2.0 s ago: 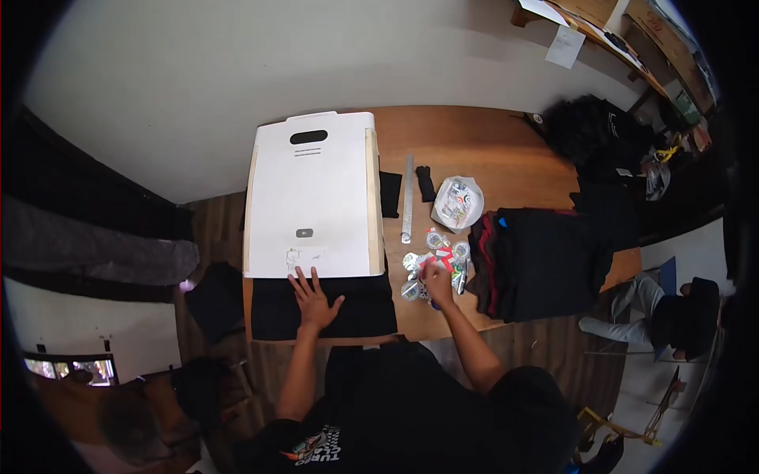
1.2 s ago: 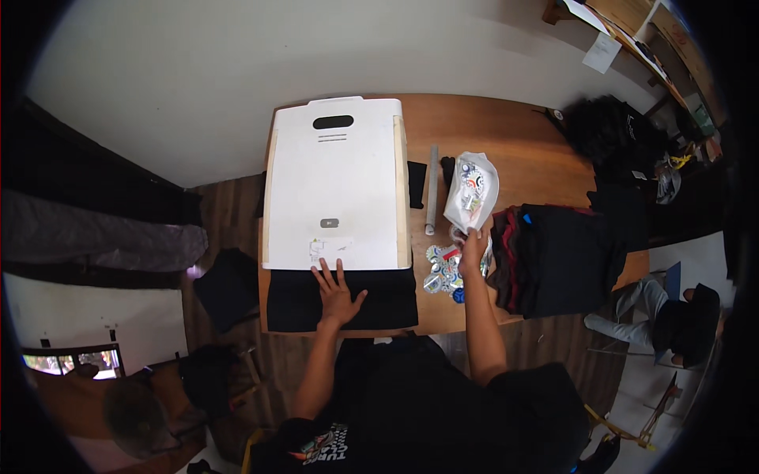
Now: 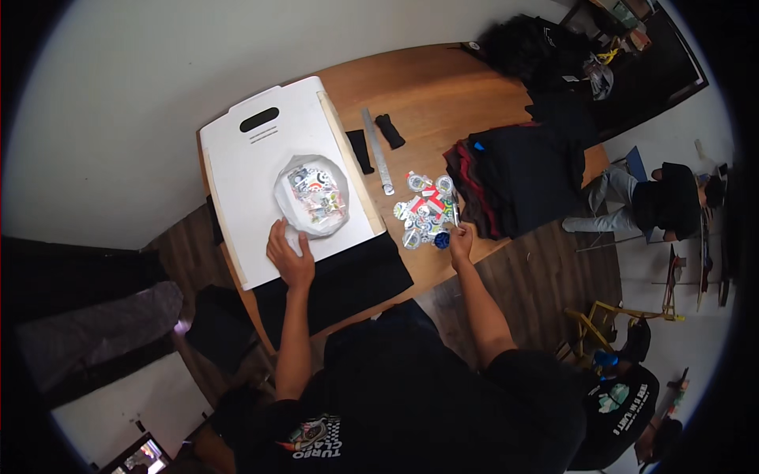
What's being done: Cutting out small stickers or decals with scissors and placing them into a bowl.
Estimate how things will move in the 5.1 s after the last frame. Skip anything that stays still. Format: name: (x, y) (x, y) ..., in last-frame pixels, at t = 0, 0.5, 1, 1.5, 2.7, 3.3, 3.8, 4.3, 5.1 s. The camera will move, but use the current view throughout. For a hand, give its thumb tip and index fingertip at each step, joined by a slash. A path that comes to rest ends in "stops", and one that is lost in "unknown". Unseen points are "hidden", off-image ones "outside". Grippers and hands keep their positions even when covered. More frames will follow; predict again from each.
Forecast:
white plastic bag bowl of stickers: (312, 196) (312, 196) (312, 196) (312, 196) (312, 196) (312, 196) (309, 196) (332, 215) (332, 215)
small black scissors: (455, 218) (450, 206) (446, 215) (445, 225) (438, 200) (396, 195) (348, 172) (384, 185) (361, 234)
red and white flag sticker: (435, 206) (435, 206) (435, 206) (435, 206) (436, 201) (389, 206) (322, 236) (322, 242) (338, 237)
left hand: (295, 229)/(278, 216) (273, 232)/(261, 224) (272, 233)/(261, 226) (273, 233)/(263, 226) (264, 236)/(256, 232) (369, 213)/(349, 194) (311, 240)/(309, 236) (313, 238)/(307, 227) (324, 234)/(313, 220)
right hand: (447, 225)/(451, 221) (440, 214)/(450, 205) (437, 222)/(445, 204) (431, 229)/(444, 224) (422, 210)/(432, 201) (380, 213)/(379, 197) (329, 192)/(341, 184) (367, 198)/(373, 196) (366, 237)/(357, 253)

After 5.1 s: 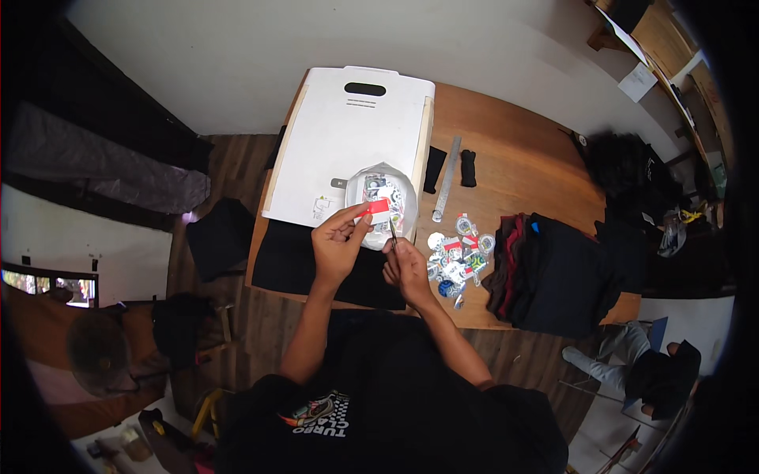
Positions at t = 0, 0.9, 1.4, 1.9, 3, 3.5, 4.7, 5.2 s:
right hand: (396, 241)/(378, 251) (399, 238)/(381, 248) (398, 238)/(380, 247) (405, 236)/(387, 237) (404, 236)/(386, 250) (405, 236)/(387, 249) unknown

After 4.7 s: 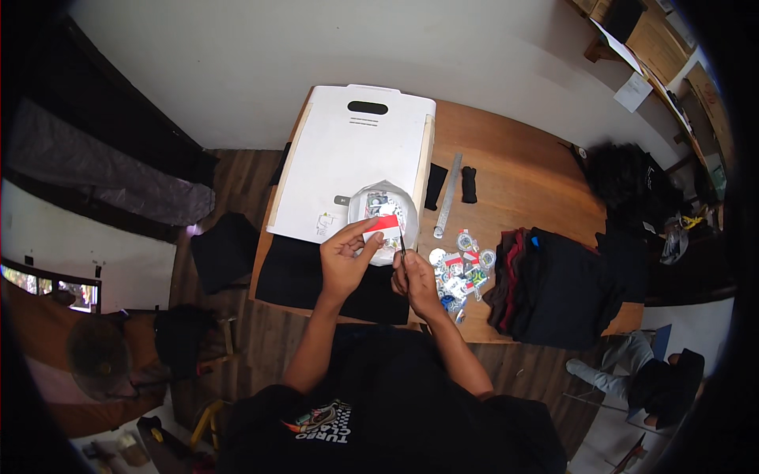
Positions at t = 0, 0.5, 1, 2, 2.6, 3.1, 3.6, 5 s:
small black scissors: hidden (403, 245) (403, 246) (403, 250) (404, 251) (402, 247) (400, 244) (394, 262)

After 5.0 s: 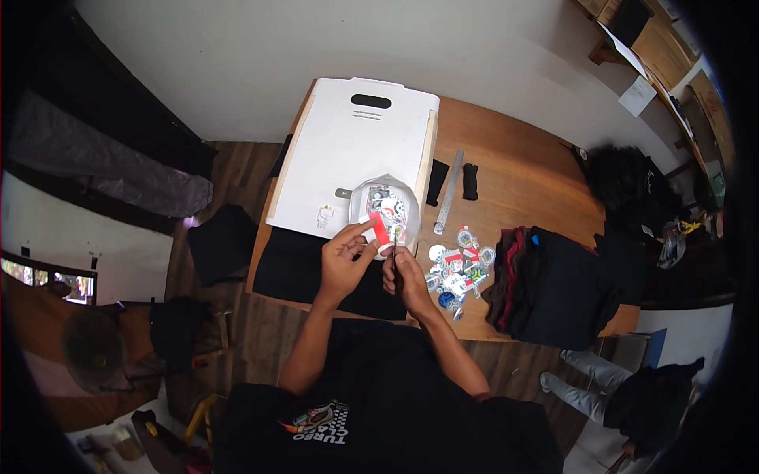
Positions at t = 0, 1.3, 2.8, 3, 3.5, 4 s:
red and white flag sticker: (377, 231) (378, 222) (383, 218) stops
left hand: (371, 243)/(370, 221) (374, 233)/(372, 211) (380, 232)/(376, 205) (381, 231)/(377, 204) (382, 226)/(377, 197) (382, 229)/(376, 197)

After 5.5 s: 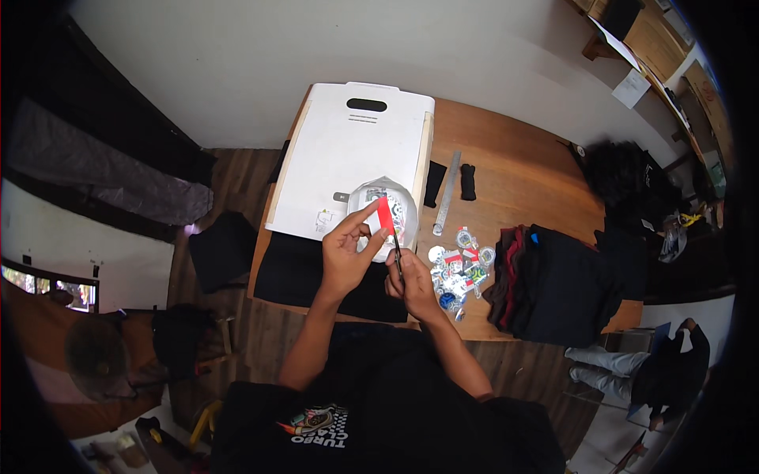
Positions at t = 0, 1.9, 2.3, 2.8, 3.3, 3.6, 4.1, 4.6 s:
red and white flag sticker: (382, 216) (380, 224) (379, 225) (378, 225) (377, 225) (379, 225) (381, 228) (382, 231)

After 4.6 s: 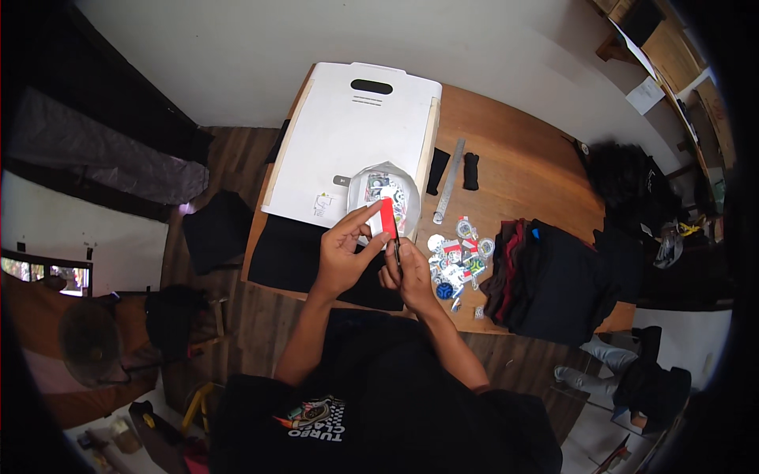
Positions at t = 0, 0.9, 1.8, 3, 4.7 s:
small black scissors: (397, 243) (394, 235) (395, 234) (410, 224) (400, 236)
left hand: (381, 235)/(375, 198) (376, 228)/(374, 201) (378, 233)/(375, 207) (375, 234)/(372, 227) (374, 214)/(371, 192)
right hand: (399, 241)/(381, 251) (395, 232)/(377, 241) (395, 228)/(375, 233) (383, 227)/(385, 226) (403, 240)/(387, 253)

